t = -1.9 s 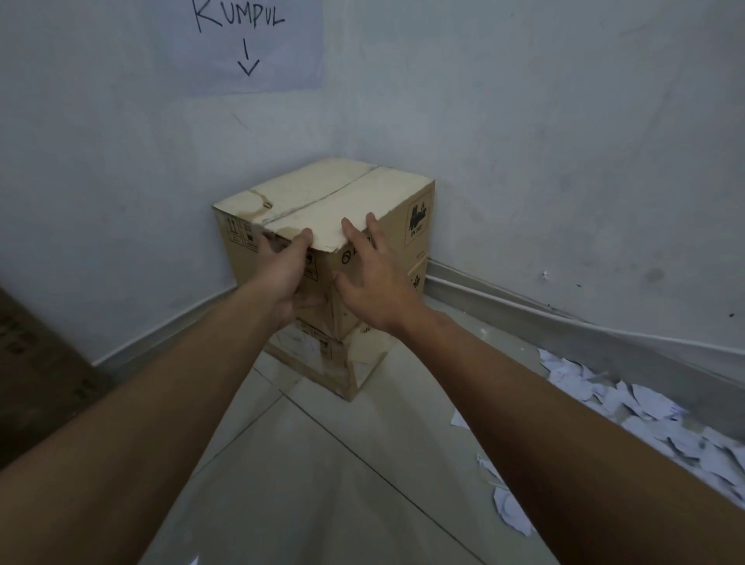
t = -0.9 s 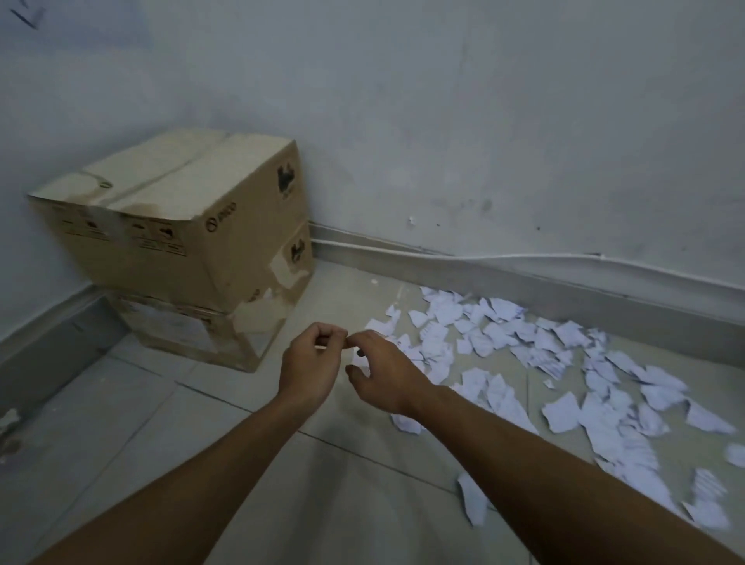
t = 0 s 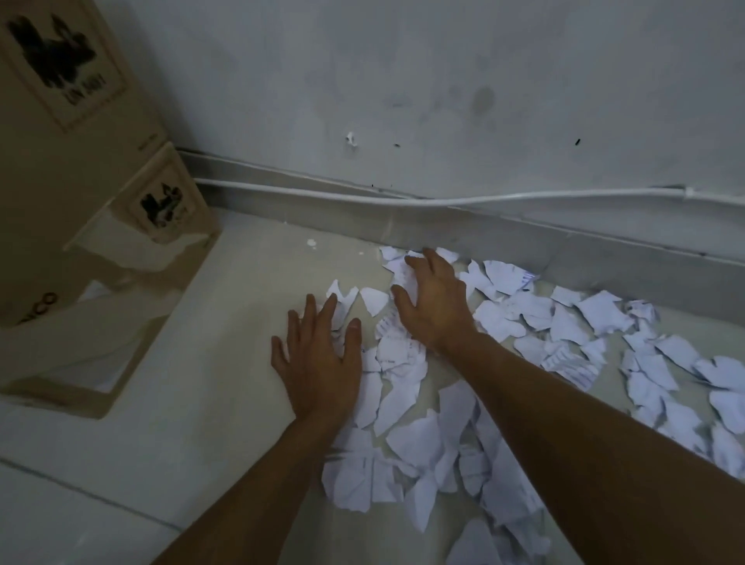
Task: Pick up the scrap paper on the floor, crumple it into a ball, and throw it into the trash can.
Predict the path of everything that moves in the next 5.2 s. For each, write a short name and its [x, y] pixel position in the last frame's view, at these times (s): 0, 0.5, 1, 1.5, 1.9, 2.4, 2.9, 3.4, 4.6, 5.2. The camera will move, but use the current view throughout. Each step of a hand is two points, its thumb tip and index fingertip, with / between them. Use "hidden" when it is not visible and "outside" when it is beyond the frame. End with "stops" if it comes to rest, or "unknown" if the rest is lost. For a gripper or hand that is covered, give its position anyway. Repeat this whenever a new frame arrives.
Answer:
bunch of torn white paper scraps: [390, 361] [381, 350] [385, 370] [377, 385] [359, 383] [345, 388] [340, 382] [319, 344] hidden hidden
left hand: [351, 322]/[330, 297] [345, 324]/[332, 297] [344, 338]/[332, 308] [346, 337]/[346, 314] [336, 352]/[341, 335] [323, 355]/[315, 321] [329, 350]/[337, 332] [275, 322]/[309, 318] unknown
right hand: [395, 284]/[409, 256] [355, 281]/[361, 251] [363, 268]/[370, 244] [357, 418]/[361, 318] [325, 402]/[348, 317] [325, 406]/[323, 346] [334, 410]/[334, 384] [300, 358]/[289, 341] unknown

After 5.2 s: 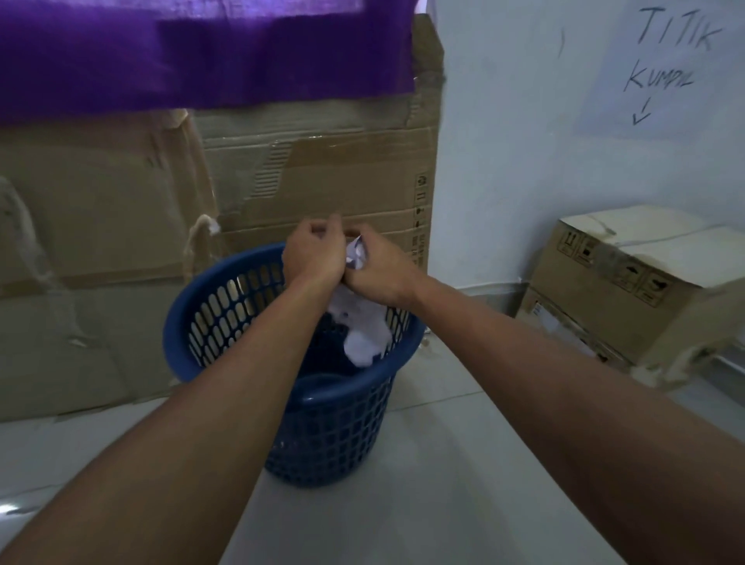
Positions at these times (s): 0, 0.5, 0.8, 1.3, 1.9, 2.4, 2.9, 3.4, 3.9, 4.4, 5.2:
bunch of torn white paper scraps: [356, 285] [346, 414] stops
left hand: [331, 214]/[336, 227] [382, 229]/[392, 239] [477, 251]/[483, 257] [620, 362]/[624, 371] outside outside outside outside outside outside outside
right hand: [333, 266]/[343, 234] [404, 235]/[399, 247] [506, 250]/[499, 264] [685, 357]/[675, 371] outside outside outside outside outside outside outside

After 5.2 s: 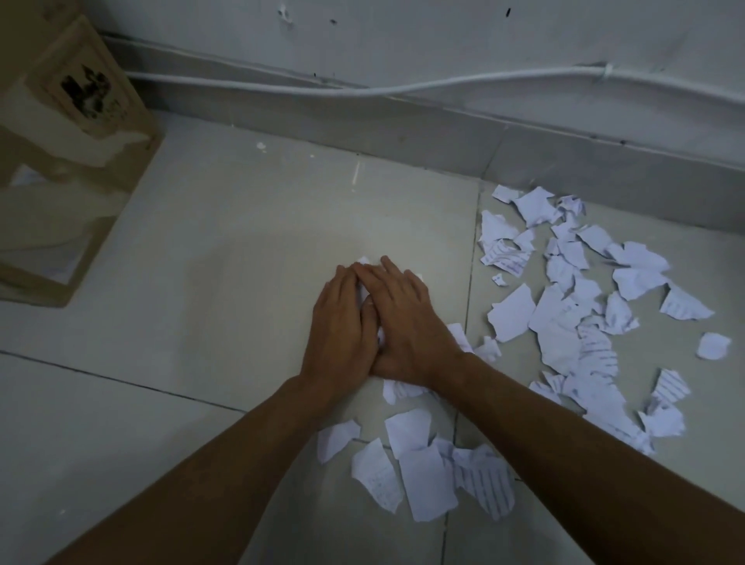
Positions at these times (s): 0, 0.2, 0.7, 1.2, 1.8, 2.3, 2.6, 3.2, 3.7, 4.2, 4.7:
bunch of torn white paper scraps: [372, 320] [360, 299] [355, 325] [347, 310] [160, 209] hidden hidden hidden hidden hidden hidden
left hand: [375, 298]/[366, 265] [360, 294]/[356, 260] [342, 290]/[329, 246] [303, 260]/[339, 260] [125, 206]/[224, 222] unknown
right hand: [342, 351]/[359, 274] [340, 332]/[351, 269] [344, 334]/[343, 304] [346, 308]/[332, 288] [89, 146]/[101, 178] unknown

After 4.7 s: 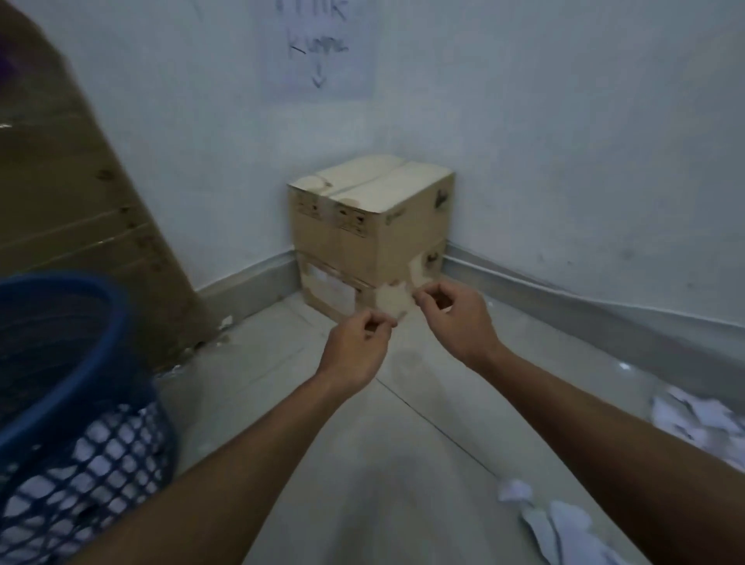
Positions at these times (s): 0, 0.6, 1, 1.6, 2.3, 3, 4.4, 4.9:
bunch of torn white paper scraps: outside outside [610, 554] [667, 542] outside outside [709, 552] [723, 558]
left hand: [389, 318]/[399, 323] [521, 420]/[532, 424] [581, 538]/[586, 493] [634, 501]/[634, 472] [730, 563]/[707, 516] outside [703, 553]/[697, 540] [726, 546]/[736, 509]
right hand: [419, 295]/[416, 306] [545, 427]/[538, 425] outside/[628, 527] [632, 549]/[671, 512] outside/[731, 555] outside [683, 564]/[722, 514] [699, 557]/[722, 525]

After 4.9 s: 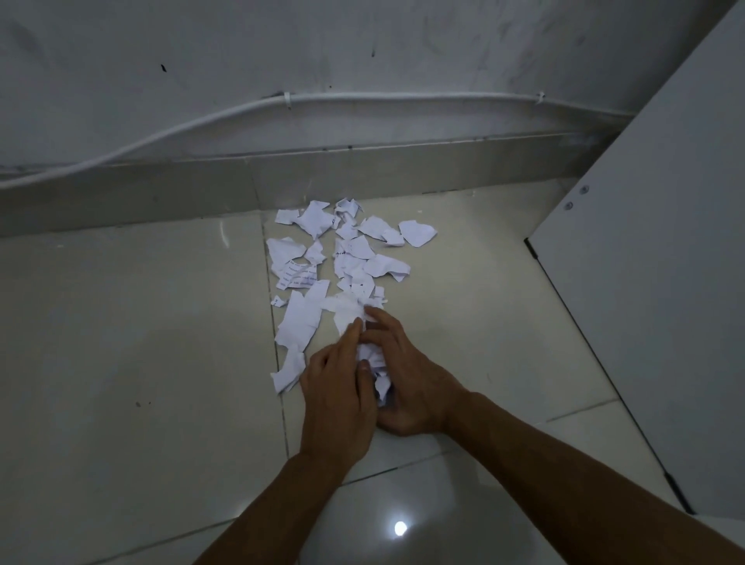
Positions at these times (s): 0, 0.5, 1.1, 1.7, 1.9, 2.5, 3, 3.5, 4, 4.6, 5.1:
bunch of torn white paper scraps: [369, 355] [360, 348] [321, 339] [34, 309] outside hidden hidden hidden hidden hidden hidden
right hand: [347, 396]/[353, 336] [350, 390]/[353, 348] [306, 354]/[297, 323] outside outside unknown

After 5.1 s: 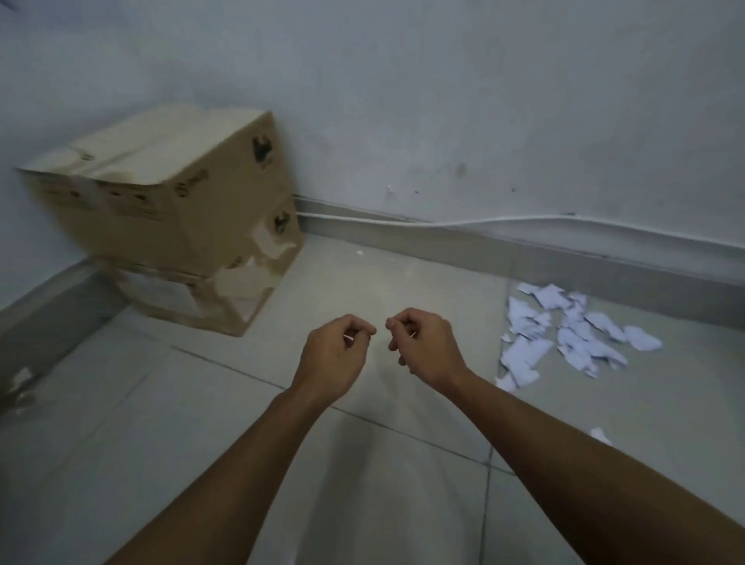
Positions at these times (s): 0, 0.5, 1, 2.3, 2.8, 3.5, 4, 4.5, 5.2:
bunch of torn white paper scraps: [559, 332] [559, 332] [559, 332] [556, 331] [560, 338] [571, 345] [560, 353] [553, 352] [539, 291]
left hand: [363, 329]/[375, 332] [508, 410]/[519, 410] [513, 415]/[522, 390] [541, 334]/[529, 307] [541, 338]/[523, 310] [543, 342]/[542, 326] [549, 339]/[544, 341] [547, 341]/[547, 339] [523, 269]/[555, 288]
right hand: [392, 320]/[388, 333] [532, 416]/[548, 398] [529, 426]/[550, 398] [537, 295]/[531, 295] [557, 287]/[550, 287] [588, 347]/[597, 319] [528, 375]/[548, 327] [542, 359]/[544, 352] [527, 287]/[525, 282]

